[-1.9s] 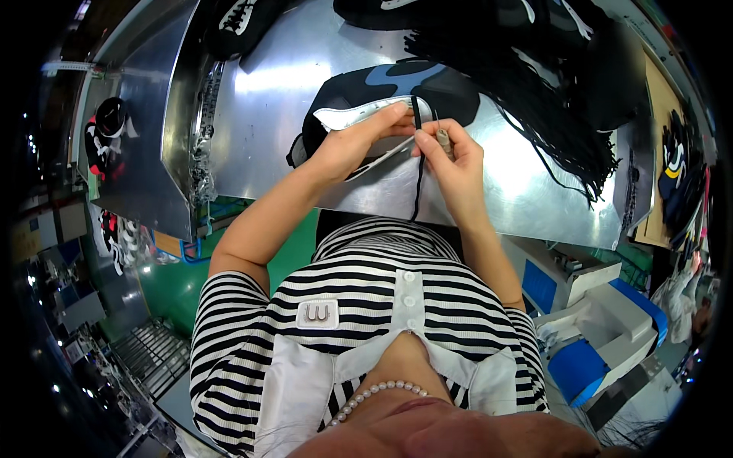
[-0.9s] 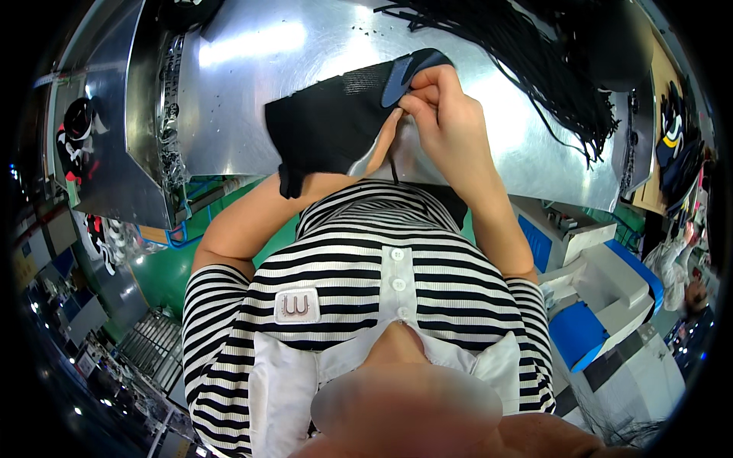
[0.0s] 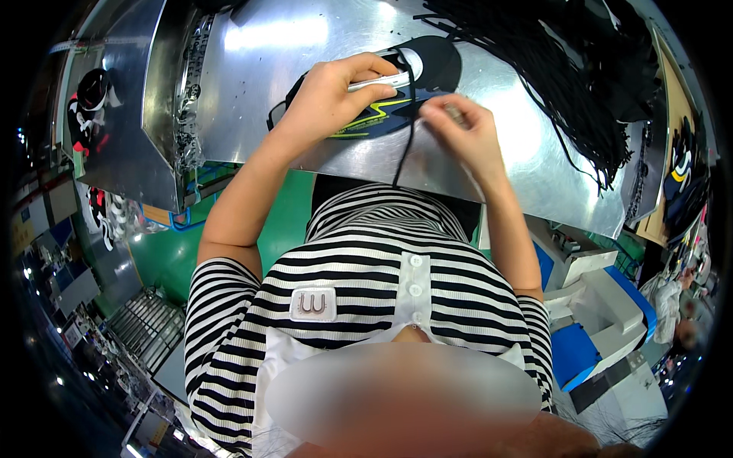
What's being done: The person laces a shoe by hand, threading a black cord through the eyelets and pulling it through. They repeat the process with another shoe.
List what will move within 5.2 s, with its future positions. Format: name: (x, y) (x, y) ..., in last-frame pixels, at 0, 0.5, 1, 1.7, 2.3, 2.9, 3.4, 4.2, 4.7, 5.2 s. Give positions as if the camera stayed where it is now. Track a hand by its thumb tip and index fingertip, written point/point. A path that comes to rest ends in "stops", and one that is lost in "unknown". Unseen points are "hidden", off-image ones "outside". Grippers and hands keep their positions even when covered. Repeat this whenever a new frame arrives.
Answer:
black shoe upper with blue and yellow markings: (384, 94) (376, 40) (387, 91) (390, 90) (395, 93) (396, 81) (384, 58) (396, 75) (405, 60) (420, 67)
black shoelace: (410, 128) (441, 107) (446, 94) (443, 57) (463, 75) (432, 134) (416, 128) (418, 130) (413, 111) (422, 57)
small lacing awl: (451, 114) (464, 224) (472, 85) (444, 118) (427, 112) (465, 85) (495, 64) (503, 87) (503, 93) (520, 100)
left hand: (388, 91)/(386, 75) (381, 43)/(389, 25) (393, 95)/(395, 85) (413, 91)/(399, 84) (401, 109)/(405, 93) (389, 120)/(400, 114) (391, 95)/(406, 84) (389, 86)/(390, 81) (359, 39)/(357, 34) (341, 31)/(341, 29)
right hand: (423, 112)/(428, 108) (460, 229)/(466, 225) (448, 85)/(443, 76) (433, 113)/(439, 104) (423, 116)/(433, 111) (452, 62)/(448, 54) (459, 66)/(481, 67) (464, 79)/(491, 92) (468, 83)/(493, 95) (492, 89)/(504, 103)

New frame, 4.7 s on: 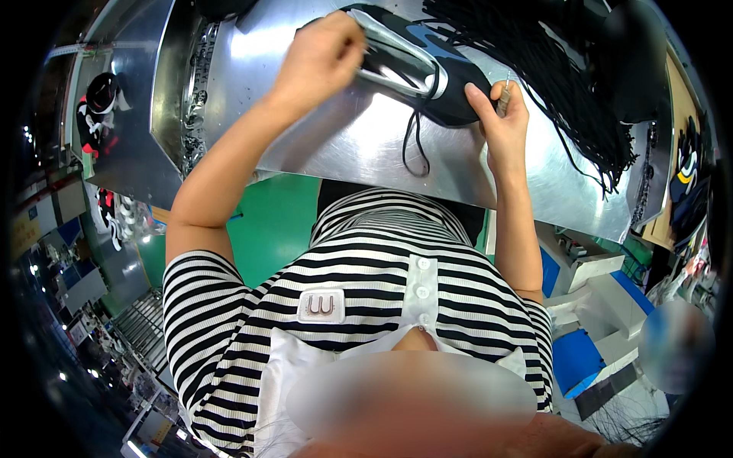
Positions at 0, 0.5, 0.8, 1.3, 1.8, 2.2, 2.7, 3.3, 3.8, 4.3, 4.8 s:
black shoe upper with blue and yellow markings: (407, 66) (423, 73) (436, 86) (405, 107) (419, 103) (420, 101) (420, 95) (416, 93) (418, 91) (429, 73) (426, 72)
black shoelace: (415, 117) (421, 64) (451, 122) (438, 127) (436, 128) (446, 142) (447, 129) (434, 93) (458, 85) (443, 77) (451, 79)
small lacing awl: (504, 98) (523, 105) (522, 107) (465, 90) (460, 109) (464, 111) (463, 92) (461, 72) (468, 65) (491, 71) (452, 112)
left hand: (361, 46)/(360, 41) (341, 39)/(341, 37) (440, 74)/(442, 71) (418, 71)/(402, 101) (433, 95)/(422, 97) (430, 98)/(422, 99) (422, 85)/(416, 101) (419, 90)/(417, 80) (396, 76)/(408, 78) (415, 85)/(417, 76) (421, 88)/(419, 73)
right hand: (469, 89)/(494, 100) (494, 94)/(507, 108) (497, 96)/(494, 92) (436, 85)/(447, 71) (442, 103)/(461, 90) (455, 109)/(462, 110) (465, 97)/(469, 93) (456, 70)/(456, 68) (468, 64)/(465, 61) (486, 71)/(487, 64) (445, 114)/(448, 104)

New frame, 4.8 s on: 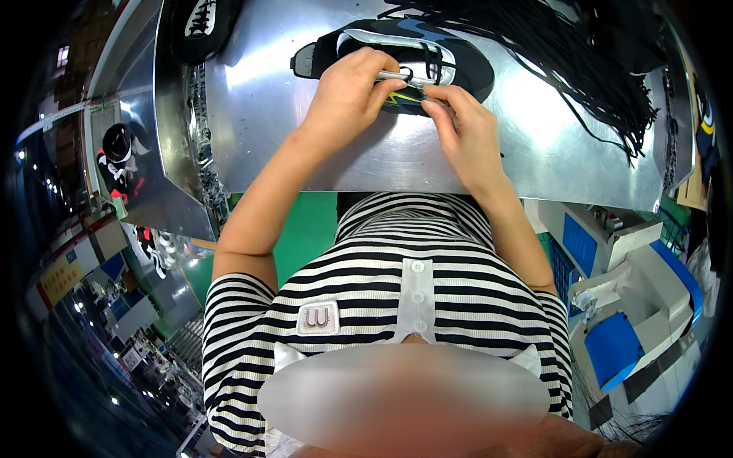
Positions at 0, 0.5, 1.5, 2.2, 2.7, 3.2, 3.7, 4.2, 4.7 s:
black shoe upper with blue and yellow markings: (399, 66) (407, 76) (405, 91) (413, 99) (401, 115) (410, 131) (390, 121) (383, 113) (388, 111)
black shoelace: (426, 66) (428, 80) (432, 83) (433, 102) (413, 124) (436, 115) (415, 117) (411, 119) (411, 121)
small lacing awl: (435, 102) (440, 104) (448, 125) (437, 120) (428, 117) (501, 53) (436, 84) (435, 105) (430, 111)
left hand: (398, 84)/(391, 69) (412, 102)/(412, 88) (403, 103)/(404, 86) (417, 127)/(425, 112) (393, 147)/(400, 140) (400, 158)/(407, 151) (392, 116)/(383, 80) (395, 112)/(385, 81) (397, 114)/(393, 77)
right hand: (427, 106)/(429, 94) (426, 103)/(438, 87) (438, 129)/(443, 118) (432, 120)/(442, 99) (416, 127)/(414, 114) (466, 53)/(464, 33) (407, 93)/(405, 79) (421, 108)/(428, 90) (417, 112)/(430, 100)

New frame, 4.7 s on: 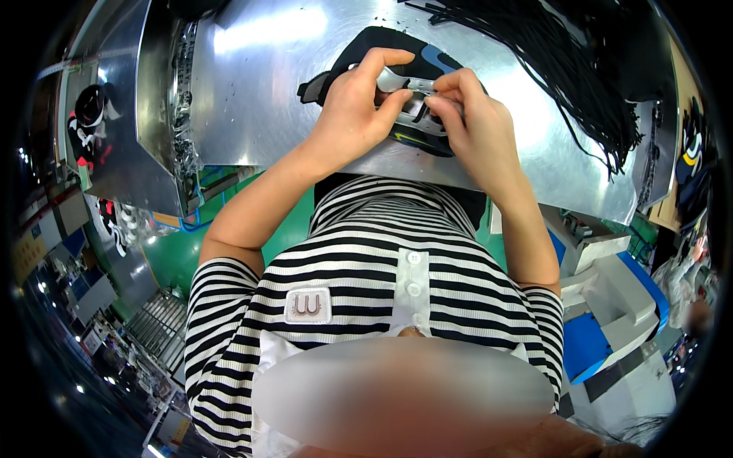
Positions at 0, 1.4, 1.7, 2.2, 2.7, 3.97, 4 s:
black shoe upper with blue and yellow markings: (399, 94) (415, 84) (413, 84) (405, 43) (423, 40) (413, 73) (413, 73)
black shoelace: (419, 108) (418, 78) (438, 82) (426, 41) (435, 75) (440, 70) (440, 71)
small lacing awl: (442, 101) (464, 67) (470, 110) (441, 203) (428, 166) (467, 98) (468, 106)
left hand: (406, 99)/(409, 62) (367, 67)/(382, 38) (410, 115)/(419, 87) (407, 58)/(400, 39) (420, 65)/(416, 49) (429, 91)/(412, 74) (430, 91)/(412, 74)
right hand: (429, 100)/(443, 90) (452, 71)/(461, 66) (461, 114)/(468, 105) (423, 213)/(413, 197) (406, 175)/(404, 164) (455, 98)/(469, 85) (455, 103)/(469, 92)

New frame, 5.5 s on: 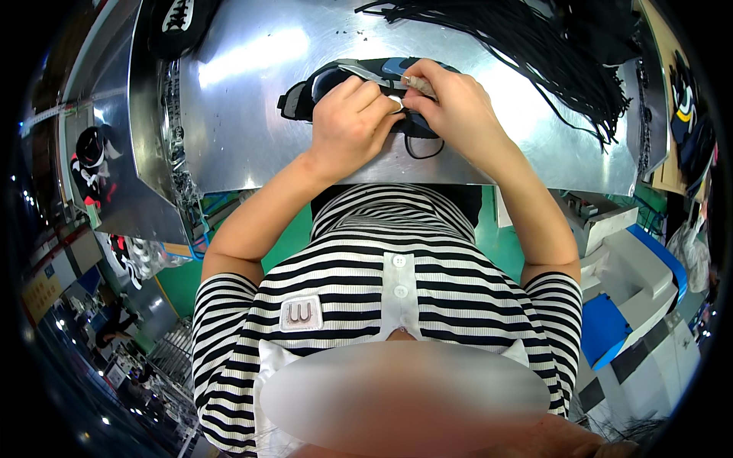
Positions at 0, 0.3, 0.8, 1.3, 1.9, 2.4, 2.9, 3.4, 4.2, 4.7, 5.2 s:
black shoe upper with blue and yellow markings: (380, 97) (390, 105) (382, 102) (376, 96) (373, 96) (383, 95) (388, 92) (394, 95) (396, 85) stops
black shoelace: (412, 132) (430, 86) (409, 92) (403, 93) (405, 100) (394, 105) (405, 96) (400, 95) (409, 81) (411, 79) (416, 78)
small lacing awl: (419, 85) (433, 85) (458, 88) (430, 69) (434, 94) (438, 84) (442, 74) (417, 94) (432, 121) (438, 100) (433, 114)
left hand: (397, 116)/(393, 108) (400, 126)/(393, 116) (390, 83)/(376, 47) (393, 83)/(384, 72) (397, 92)/(387, 74) (385, 93)/(393, 60) (393, 88)/(383, 48) (389, 81)/(399, 65) (381, 107)/(373, 75) (396, 109)/(391, 86) (398, 104)/(389, 85)
right hand: (410, 97)/(411, 81) (496, 5)/outside (429, 96)/(425, 78) (407, 75)/(404, 63) (425, 93)/(435, 89) (395, 86)/(405, 76) (426, 72)/(437, 64) (411, 95)/(404, 82) (408, 122)/(411, 114) (412, 92)/(416, 91) (421, 118)/(431, 113)

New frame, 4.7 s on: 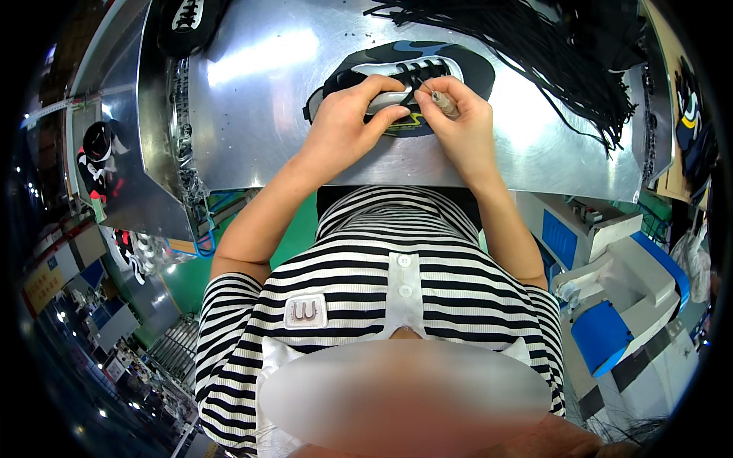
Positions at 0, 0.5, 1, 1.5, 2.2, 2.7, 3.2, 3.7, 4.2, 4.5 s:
black shoe upper with blue and yellow markings: (403, 89) (403, 86) (411, 95) (412, 114) (417, 116) (414, 112) (417, 110) (418, 103) (419, 99) (416, 96)
black shoelace: (417, 82) (421, 81) (426, 90) (433, 119) (438, 117) (430, 117) (433, 112) (423, 107) (426, 101) (441, 103)
small lacing awl: (443, 103) (438, 117) (458, 98) (476, 81) (474, 90) (472, 91) (465, 98) (451, 92) (466, 91) (489, 81)
left hand: (401, 111)/(397, 89) (403, 106)/(395, 88) (412, 130)/(414, 109) (413, 149)/(402, 129) (393, 126)/(419, 124) (379, 127)/(403, 127) (398, 119)/(411, 101) (415, 79)/(395, 103) (414, 61)/(399, 88) (357, 119)/(357, 98)
right hand: (417, 95)/(421, 94) (426, 120)/(436, 116) (422, 124)/(433, 117) (460, 76)/(467, 70) (454, 83)/(458, 76) (451, 84)/(457, 76) (438, 93)/(445, 84) (434, 96)/(437, 92) (445, 92)/(447, 92) (471, 77)/(465, 80)

